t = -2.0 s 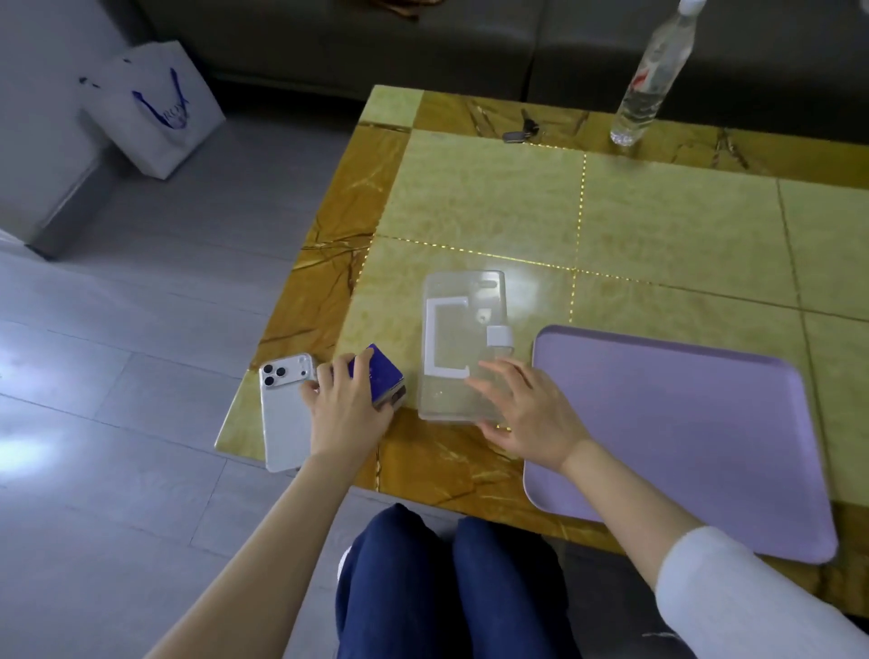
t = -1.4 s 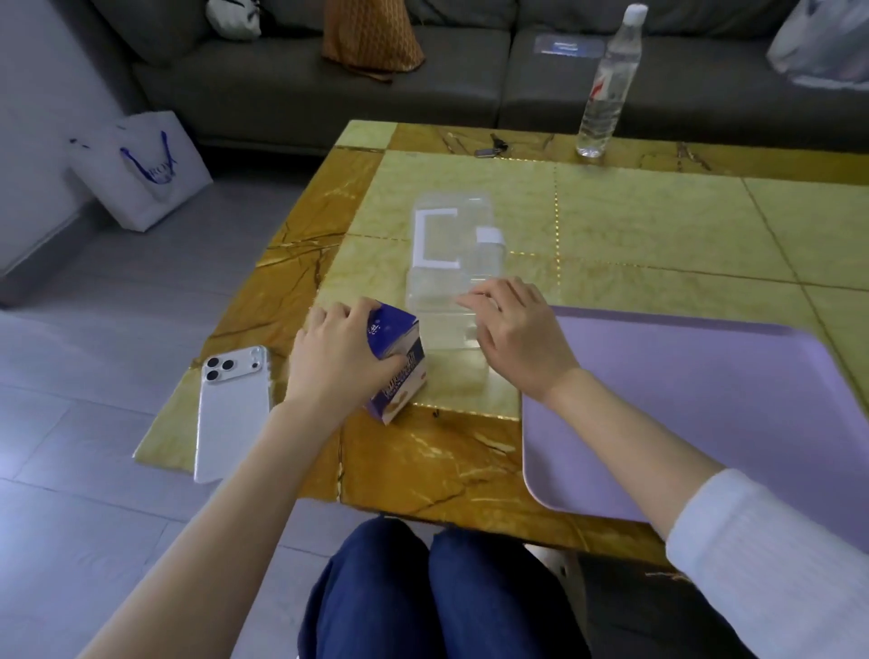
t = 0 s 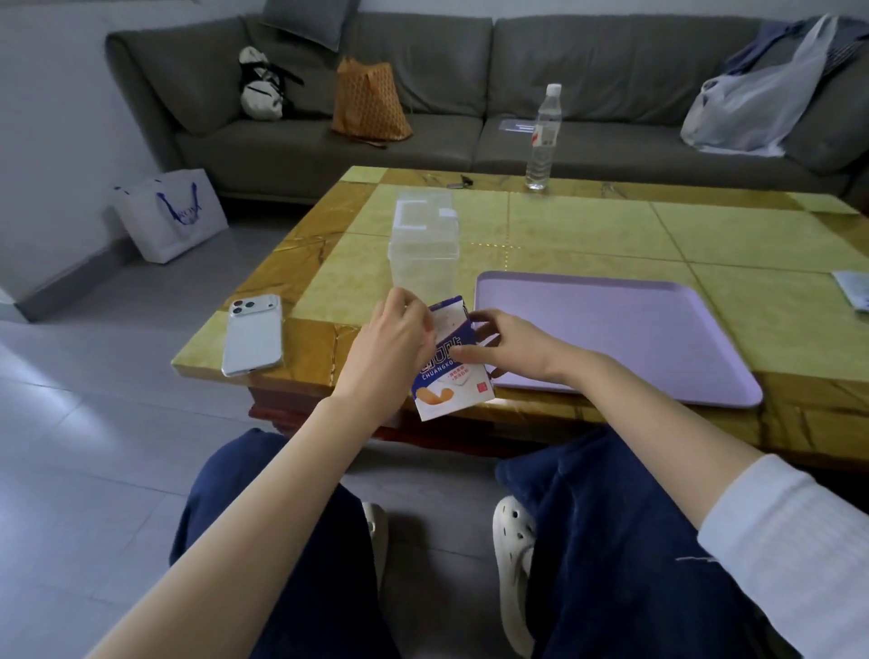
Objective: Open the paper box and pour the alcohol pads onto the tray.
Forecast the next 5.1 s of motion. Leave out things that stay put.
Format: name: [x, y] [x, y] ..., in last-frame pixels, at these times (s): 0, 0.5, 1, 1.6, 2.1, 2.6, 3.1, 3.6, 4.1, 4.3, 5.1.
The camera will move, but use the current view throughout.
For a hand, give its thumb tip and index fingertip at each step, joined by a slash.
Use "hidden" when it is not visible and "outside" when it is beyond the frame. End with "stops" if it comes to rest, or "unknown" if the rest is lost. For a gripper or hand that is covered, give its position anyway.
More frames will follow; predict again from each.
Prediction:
blue and white paper box: [449, 364] [451, 311] [437, 304] [430, 294] [430, 305] [436, 306] [460, 268] [496, 266] [502, 264] [495, 266] [492, 270]
bunch of alcohol pads: hidden hidden hidden hidden hidden hidden [498, 259] [591, 266] hidden hidden hidden
left hand: [436, 325]/[424, 315] [432, 239]/[422, 242] [431, 257]/[422, 239] [388, 257]/[382, 241] [407, 270]/[406, 276] [413, 273]/[413, 276] [436, 247]/[430, 260] [469, 247]/[466, 258] [486, 254]/[484, 262] [482, 258]/[480, 265] [479, 258]/[477, 266]
right hand: [448, 350]/[458, 317] [460, 326]/[469, 280] [449, 320]/[446, 273] [473, 265]/[484, 246] [438, 293]/[442, 293] [438, 284]/[446, 282] [514, 246]/[515, 245] [624, 273]/[607, 243] [494, 297]/[496, 278] [491, 288]/[490, 283] [488, 274]/[497, 273]

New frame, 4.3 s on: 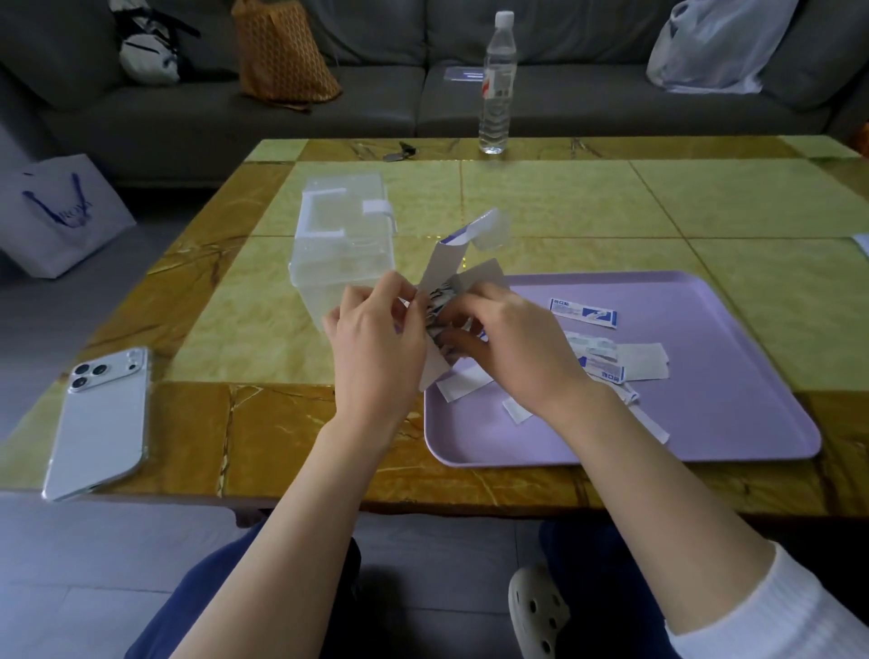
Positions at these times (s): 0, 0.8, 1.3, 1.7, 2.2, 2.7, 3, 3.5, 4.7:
bunch of alcohol pads: hidden [460, 311] [566, 276] [543, 304] hidden hidden hidden hidden hidden
bunch of alcohol pads: hidden hidden hidden hidden [466, 319] [523, 266] [534, 316] hidden hidden
left hand: [420, 290]/[418, 303] [416, 290]/[412, 305] [396, 279]/[393, 297] [410, 282]/[409, 298] [434, 293]/[433, 308] [393, 276]/[392, 294] [390, 277]/[387, 297] [401, 280]/[398, 298] [398, 284]/[397, 302]
right hand: [440, 329]/[438, 319] [432, 314]/[445, 310] [604, 283]/[573, 239] [574, 262]/[560, 254] [452, 326]/[447, 308] [546, 261]/[536, 250] [543, 259]/[544, 263] [477, 279]/[477, 278] [580, 258]/[586, 241]

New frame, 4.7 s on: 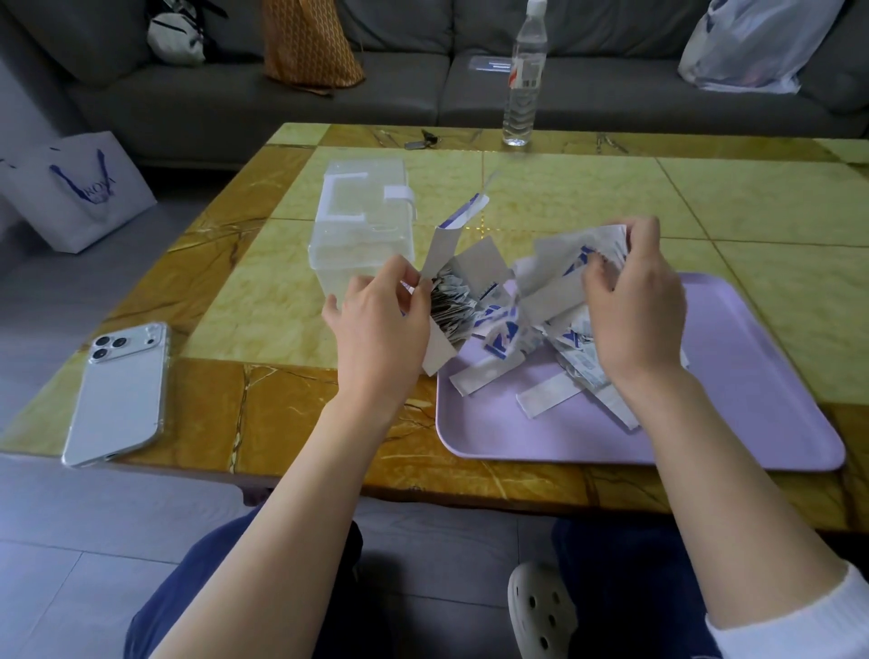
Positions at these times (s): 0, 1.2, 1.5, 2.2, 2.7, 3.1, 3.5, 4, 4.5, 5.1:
blue and white paper box: [451, 292] [458, 300] [458, 297] [547, 297] [541, 290] [520, 289] [501, 287] [511, 287] [510, 288] [526, 286]
bunch of alcohol pads: hidden [466, 300] [489, 294] [660, 287] hidden hidden hidden hidden hidden hidden
bunch of alcohol pads: hidden hidden hidden hidden hidden [524, 314] [547, 261] [661, 278] hidden hidden
left hand: [418, 271]/[417, 288] [440, 286]/[437, 300] [436, 280]/[433, 295] [516, 282]/[508, 292] [504, 272]/[500, 284] [497, 276]/[490, 288] [476, 263]/[472, 278] [476, 267]/[472, 279] [485, 270]/[478, 284] [501, 281]/[494, 292]
right hand: [605, 253]/[612, 236] [471, 318]/[466, 313] [527, 266]/[533, 279] [695, 266]/[693, 261] [629, 281]/[608, 248] [564, 317]/[520, 284] [586, 254]/[591, 259] [699, 286]/[696, 234] [557, 322]/[517, 294] [514, 321]/[502, 306]

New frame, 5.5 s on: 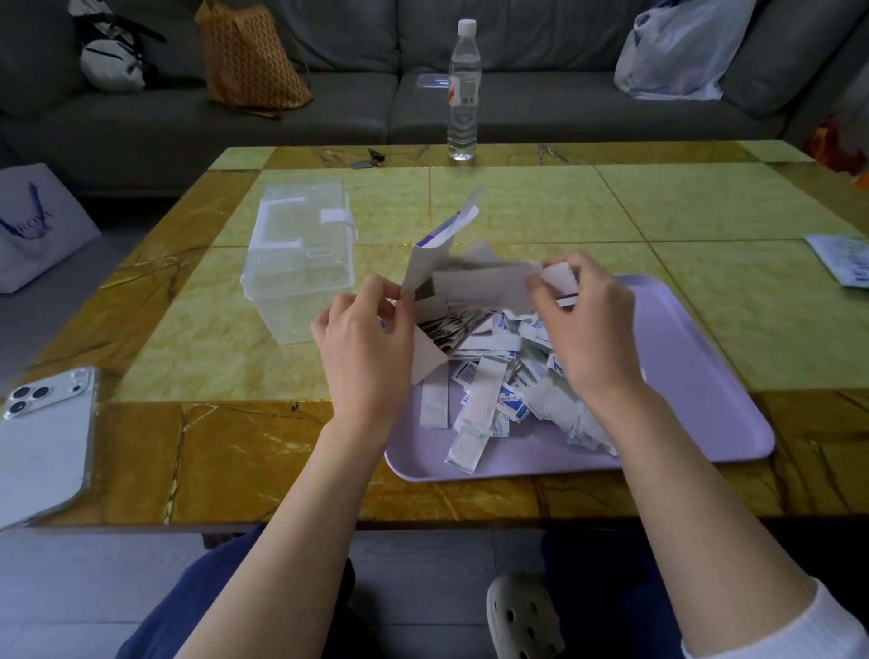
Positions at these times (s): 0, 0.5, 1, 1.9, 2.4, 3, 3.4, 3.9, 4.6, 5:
blue and white paper box: [432, 310] [457, 307] [473, 311] [450, 309] [373, 306] [341, 311] [369, 317] [379, 318] [381, 311] [386, 313]
bunch of alcohol pads: hidden hidden hidden [468, 300] [452, 270] [472, 288] hidden hidden hidden hidden
bunch of alcohol pads: hidden hidden hidden hidden hidden [389, 296] [409, 323] [426, 317] [506, 266] [511, 269]
left hand: [405, 287]/[401, 302] [418, 292]/[415, 305] [448, 303]/[447, 316] [423, 293]/[419, 307] [343, 289]/[338, 304] [310, 294]/[308, 312] [344, 301]/[342, 315] [353, 303]/[351, 317] [343, 295]/[341, 308] [344, 295]/[343, 309]
right hand: [534, 273]/[536, 274] [590, 288]/[582, 249] [481, 317]/[457, 301] [497, 279]/[500, 289] [501, 248]/[501, 254] [494, 271]/[497, 268] [426, 347]/[407, 296] [442, 306]/[454, 318] [497, 284]/[519, 282] [522, 278]/[525, 268]

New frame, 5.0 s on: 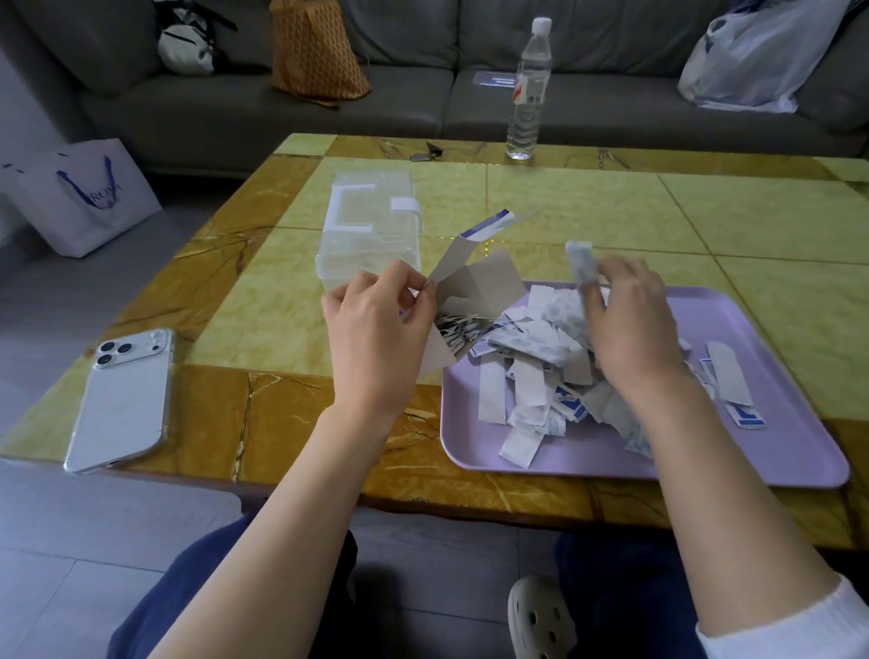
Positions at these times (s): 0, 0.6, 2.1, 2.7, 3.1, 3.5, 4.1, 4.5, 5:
blue and white paper box: [462, 302] [477, 312] [469, 311] [445, 299] [440, 304] [450, 295] [449, 305] [429, 296] [437, 297]
bunch of alcohol pads: hidden hidden hidden [480, 301] [565, 279] hidden hidden hidden hidden
bunch of alcohol pads: hidden hidden hidden hidden hidden hidden [467, 299] [530, 282] [545, 297]
left hand: [424, 280]/[420, 293] [458, 297]/[451, 307] [461, 302]/[457, 309] [414, 278]/[414, 287] [398, 288]/[399, 296] [419, 279]/[419, 290] [428, 286]/[424, 296] [394, 279]/[391, 292] [399, 278]/[399, 293]
right hand: [594, 279]/[595, 269] [472, 333]/[455, 310] [478, 338]/[467, 316] [520, 292]/[526, 292] [605, 276]/[606, 279] [466, 328]/[448, 314] [478, 299]/[488, 291] [559, 281]/[556, 264] [575, 293]/[575, 229]

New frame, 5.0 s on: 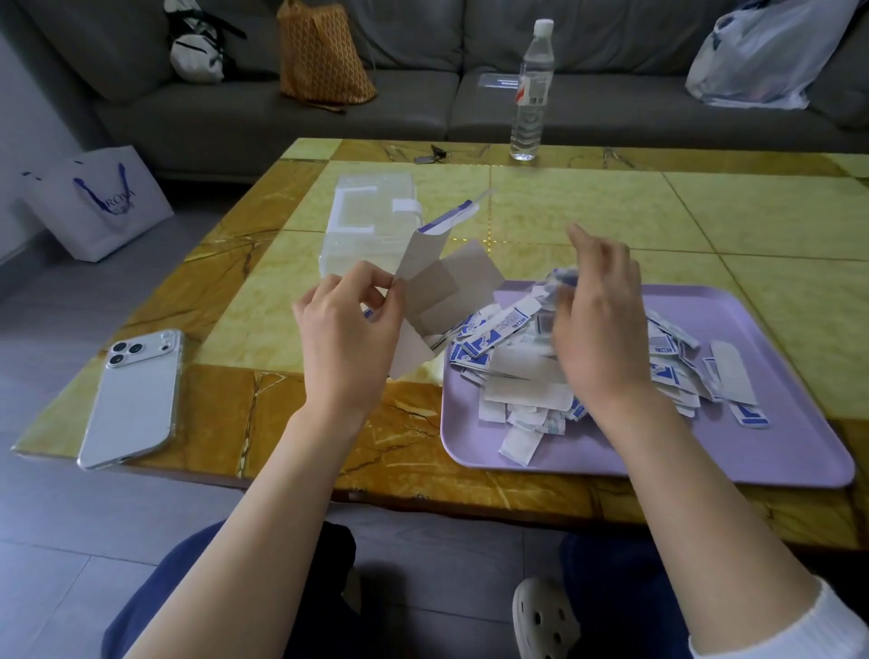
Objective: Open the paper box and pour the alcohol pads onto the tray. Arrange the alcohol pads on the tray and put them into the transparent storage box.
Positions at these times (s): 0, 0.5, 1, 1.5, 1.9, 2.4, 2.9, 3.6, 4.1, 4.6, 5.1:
blue and white paper box: [434, 296] [477, 326] [484, 334] [475, 327] [425, 298] [455, 317] [457, 341] [414, 303] [394, 309] [342, 317] [310, 316]
bunch of alcohol pads: hidden hidden hidden hidden hidden hidden [471, 377] [535, 303] hidden hidden hidden
left hand: [398, 278]/[397, 293] [467, 314]/[460, 324] [475, 324]/[471, 327] [465, 310]/[462, 316] [395, 281]/[399, 288] [427, 297]/[427, 305] [439, 317]/[438, 322] [370, 280]/[361, 295] [340, 285]/[331, 299] [283, 293]/[282, 298] [407, 330]/[411, 313]
right hand: [573, 291]/[572, 228] [461, 361]/[458, 331] [498, 348]/[491, 343] [490, 335]/[475, 325] [572, 289]/[580, 311] [474, 350]/[468, 335] [496, 368]/[465, 375] [575, 284]/[581, 310] [538, 330]/[529, 294] [463, 370]/[461, 335] [495, 360]/[502, 300]

